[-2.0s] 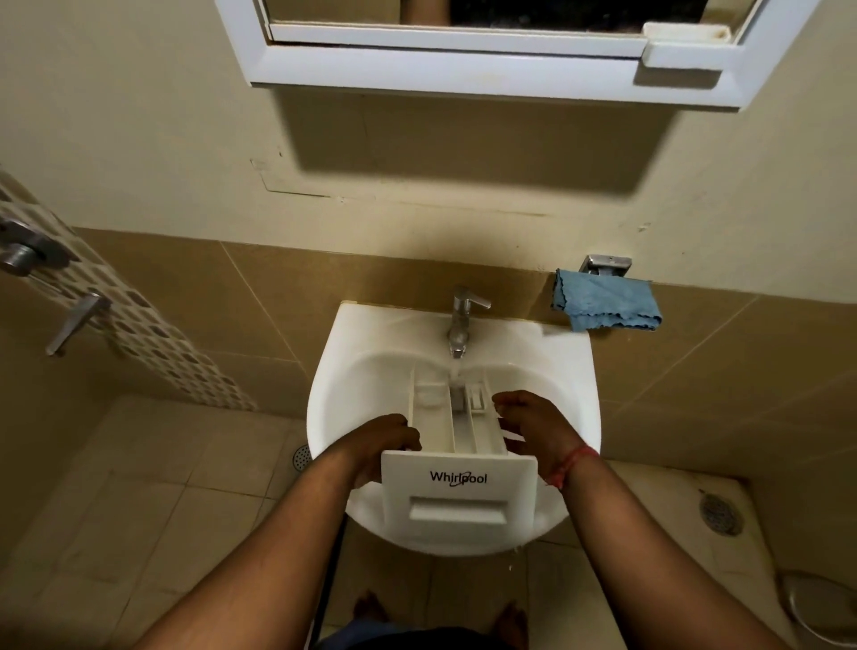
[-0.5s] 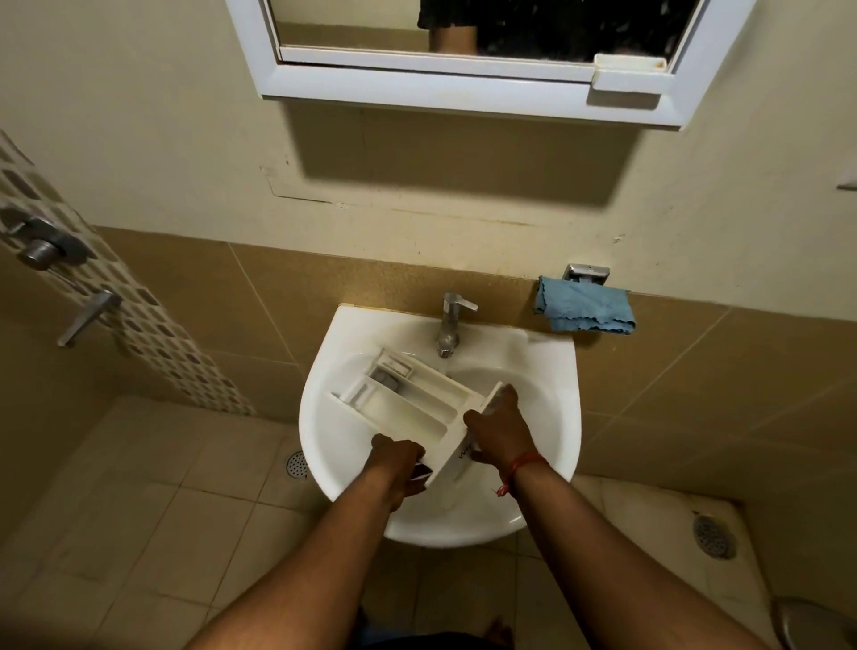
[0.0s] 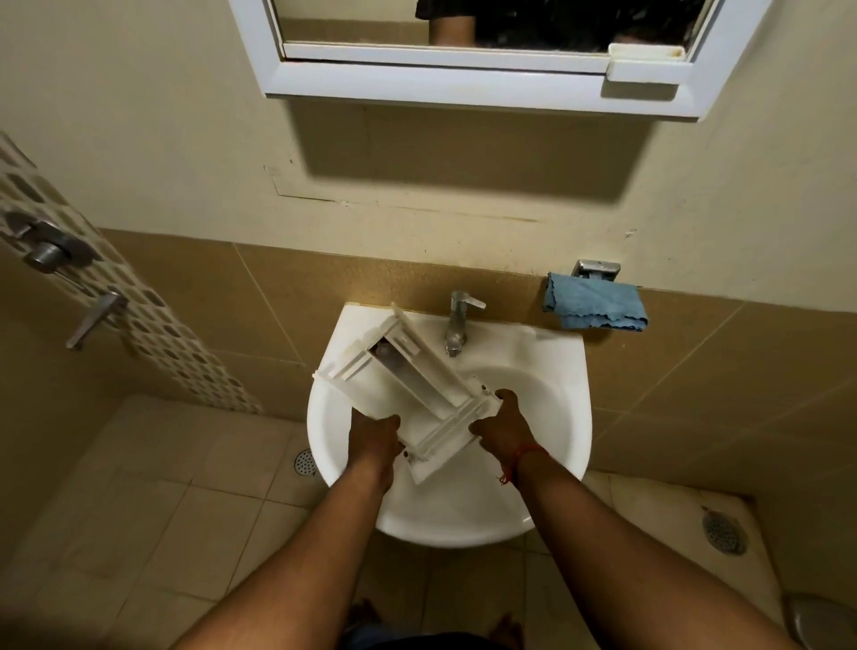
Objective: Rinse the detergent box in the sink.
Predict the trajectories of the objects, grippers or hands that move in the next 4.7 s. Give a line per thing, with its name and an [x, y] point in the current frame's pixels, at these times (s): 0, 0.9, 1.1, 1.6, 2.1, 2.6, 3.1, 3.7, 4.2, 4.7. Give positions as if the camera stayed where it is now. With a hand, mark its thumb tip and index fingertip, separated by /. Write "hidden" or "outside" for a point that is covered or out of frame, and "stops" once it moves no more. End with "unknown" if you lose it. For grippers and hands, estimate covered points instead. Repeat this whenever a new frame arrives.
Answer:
white Whirlpool detergent drawer: [406, 393] [463, 405] [467, 411] [457, 419] [437, 410] [441, 416] [454, 403] [443, 396] stops
left hand: [395, 421]/[383, 391] [430, 380]/[443, 371] [435, 380]/[431, 379] [434, 393]/[424, 359] [414, 361]/[435, 368] [446, 374]/[459, 361] [440, 335]/[446, 338] [359, 375]/[368, 395] [363, 365]/[366, 368] [366, 363]/[363, 377]
right hand: [476, 429]/[494, 394] [506, 393]/[485, 361] [496, 377]/[485, 362] [463, 386]/[459, 348] [433, 396]/[443, 356] [441, 355]/[444, 328] [479, 352]/[475, 372] [529, 363]/[506, 370] [514, 387]/[505, 401] [504, 379]/[501, 382]

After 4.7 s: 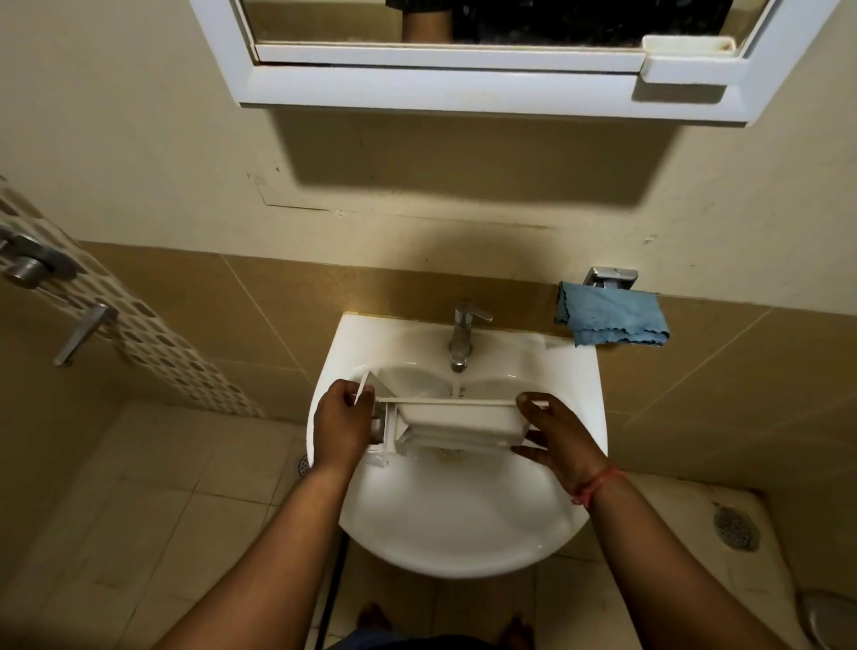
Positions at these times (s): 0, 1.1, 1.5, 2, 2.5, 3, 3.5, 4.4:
left hand: [367, 386]/[364, 401] [371, 429]/[390, 382] [381, 420]/[382, 386] [377, 418]/[373, 386] [376, 414]/[373, 383] stops
right hand: [515, 401]/[512, 402] [522, 400]/[516, 417] [490, 393]/[491, 378] [463, 412]/[451, 405] [491, 406]/[487, 392] [476, 431]/[473, 421] [419, 422]/[410, 427] [481, 451]/[471, 424]

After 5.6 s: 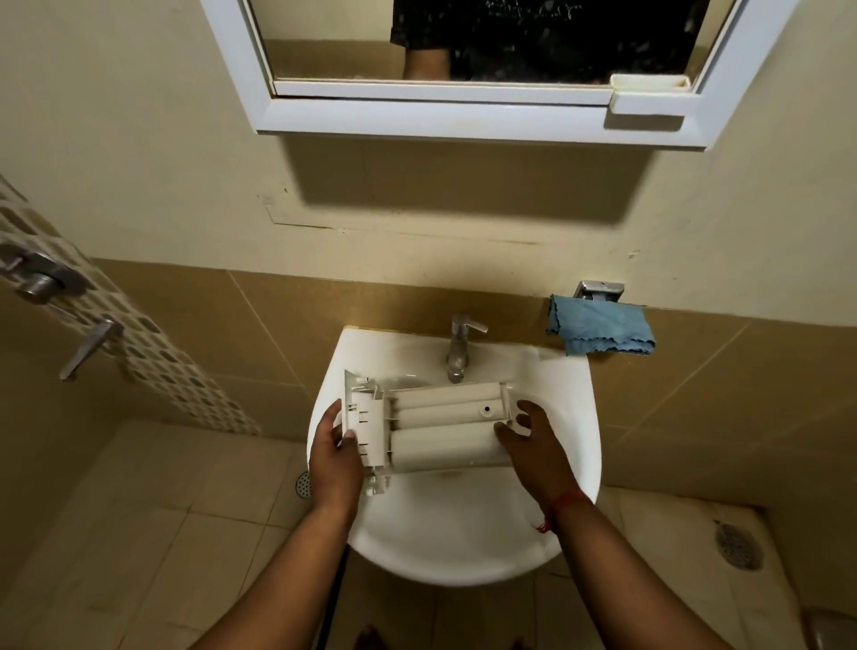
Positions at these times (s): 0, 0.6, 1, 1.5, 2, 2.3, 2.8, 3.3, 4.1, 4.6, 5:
white Whirlpool detergent drawer: [435, 428] [466, 422] [466, 434] [447, 422] [396, 434] [426, 385] [438, 422] [395, 398] [450, 384] [442, 393] [440, 405]
left hand: [348, 435]/[345, 401] [387, 454]/[395, 436] [439, 439]/[444, 440] [418, 409]/[437, 423] [402, 429]/[417, 421] [408, 448]/[419, 448] [412, 460]/[428, 453] [383, 427]/[365, 412] [417, 403]/[412, 378] [394, 367]/[402, 361] [395, 373]/[403, 370]
right hand: [499, 426]/[517, 401] [502, 417]/[521, 371] [483, 436]/[491, 391] [483, 447]/[463, 422] [433, 423]/[405, 426] [419, 435]/[402, 429] [492, 420]/[473, 420] [489, 431]/[484, 425] [508, 363]/[504, 353] [503, 391]/[500, 381] [488, 330]/[481, 335]

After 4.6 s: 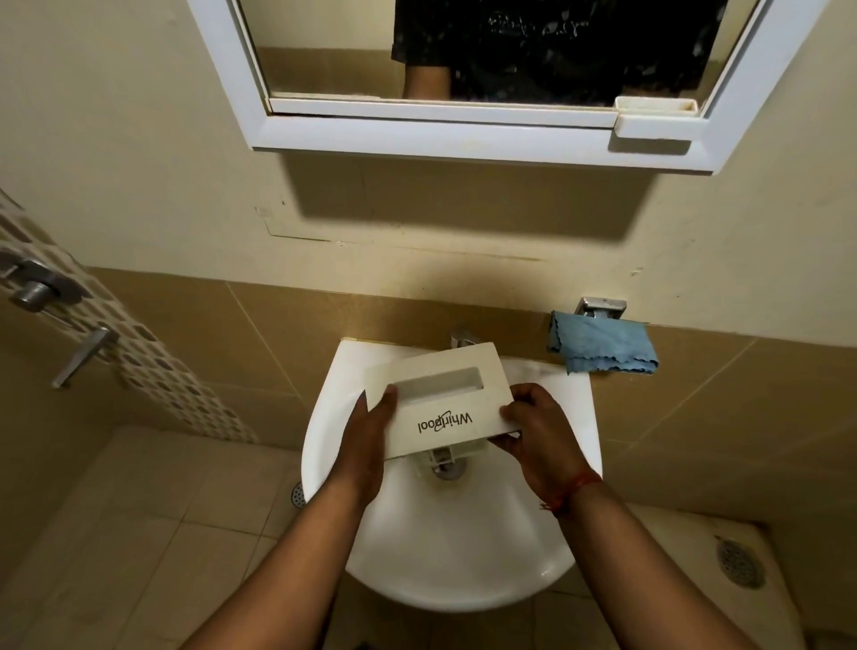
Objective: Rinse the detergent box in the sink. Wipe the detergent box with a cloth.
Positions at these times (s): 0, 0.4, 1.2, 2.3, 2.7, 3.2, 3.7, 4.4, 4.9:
white Whirlpool detergent drawer: [441, 413] [439, 425] [441, 431] [419, 435] [407, 445] [261, 619] hidden hidden hidden
blue cloth: [603, 344] [603, 344] [603, 344] [596, 339] [511, 376] [390, 463] outside hidden hidden
left hand: [392, 386]/[400, 378] [392, 392]/[400, 387] [394, 397]/[402, 389] [379, 393]/[381, 395] [348, 415]/[360, 407] outside/[157, 636] unknown
right hand: [503, 411]/[501, 401] [488, 348]/[481, 352] [468, 348]/[461, 355] [610, 334]/[600, 314] [515, 354]/[511, 340] [394, 425]/[380, 413] outside unknown

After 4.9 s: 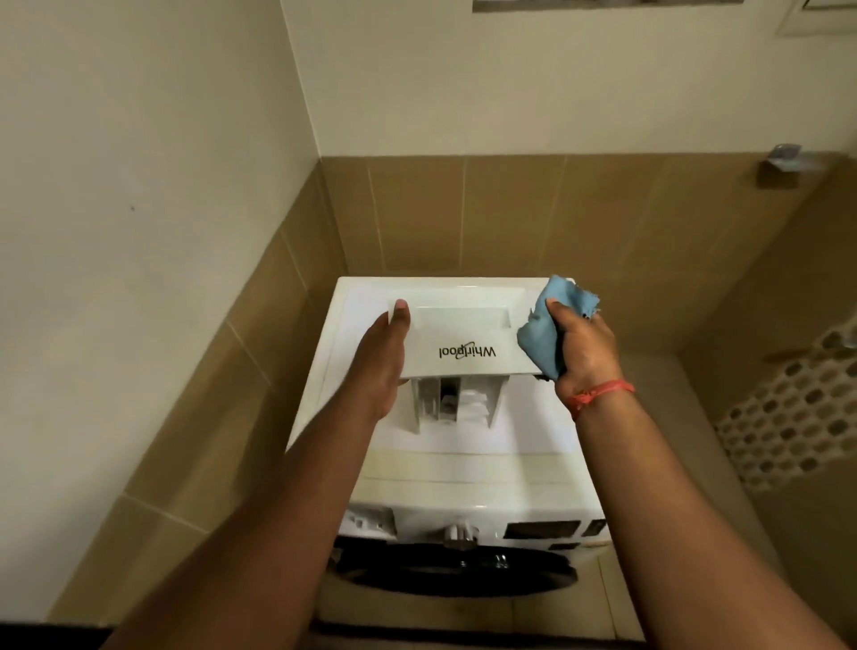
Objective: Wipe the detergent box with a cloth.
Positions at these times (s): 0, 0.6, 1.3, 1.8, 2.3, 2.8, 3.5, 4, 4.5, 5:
white Whirlpool detergent drawer: [459, 359] [436, 375] [438, 390] [435, 351] [445, 352] [455, 351] [448, 351] [438, 360] [438, 363] [439, 374]
blue cloth: [552, 326] [451, 330] [454, 337] [465, 344] [492, 343] [520, 348] [505, 329] [484, 330] [479, 333] [466, 333]
left hand: [399, 300]/[418, 311] [386, 290]/[432, 324] [383, 285]/[415, 316] [389, 283]/[409, 308] [392, 281]/[409, 301] [397, 279]/[418, 298] stops
right hand: [551, 302]/[553, 295] [438, 365]/[422, 320] [452, 376]/[418, 340] [456, 377]/[429, 360] [485, 372]/[456, 358] [539, 369]/[503, 354] [512, 351]/[482, 315] [482, 356]/[457, 322] [478, 358]/[452, 328] [466, 365]/[441, 328]

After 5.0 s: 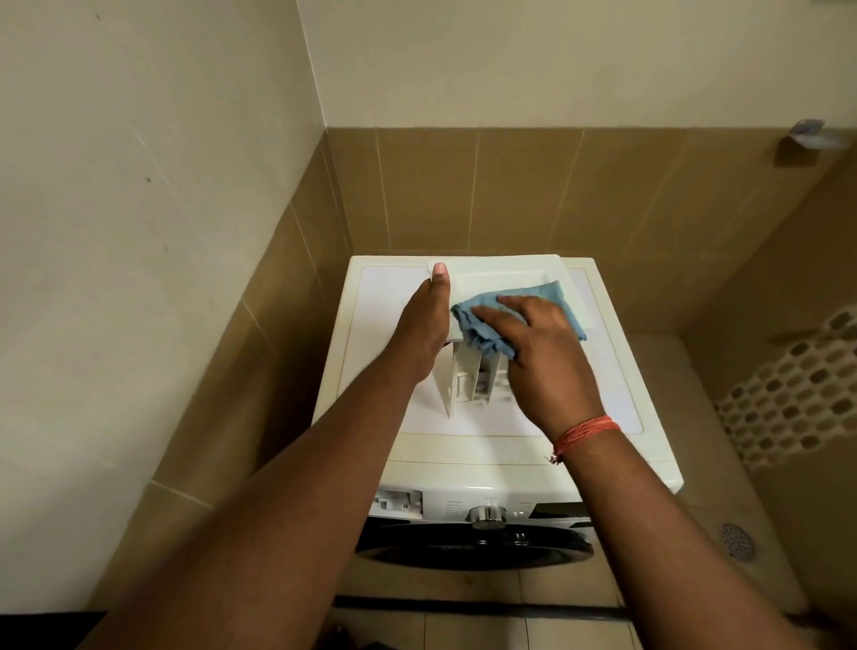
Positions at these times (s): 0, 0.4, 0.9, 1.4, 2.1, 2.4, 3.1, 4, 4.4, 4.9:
white Whirlpool detergent drawer: [475, 357] [480, 344] [477, 363] [476, 360] [499, 341] [498, 345] [500, 340] [498, 337] [500, 347] [520, 338]
blue cloth: [512, 314] [537, 318] [516, 322] [508, 314] [512, 284] [476, 280] [479, 262] [495, 273] [506, 283] [579, 275]
left hand: [437, 260]/[457, 281] [439, 259]/[454, 281] [436, 263]/[455, 285] [438, 262]/[452, 282] [447, 266]/[451, 277] [448, 265]/[462, 273] [452, 263]/[462, 273] [445, 261]/[458, 277] [464, 264]/[481, 280] [463, 262]/[470, 280]
right hand: [510, 347]/[484, 308] [535, 348]/[508, 306] [508, 350]/[489, 312] [498, 341]/[478, 308] [535, 293]/[511, 277] [486, 282]/[477, 273] [487, 278]/[475, 261] [523, 303]/[495, 272] [517, 306]/[487, 289] [611, 305]/[589, 268]

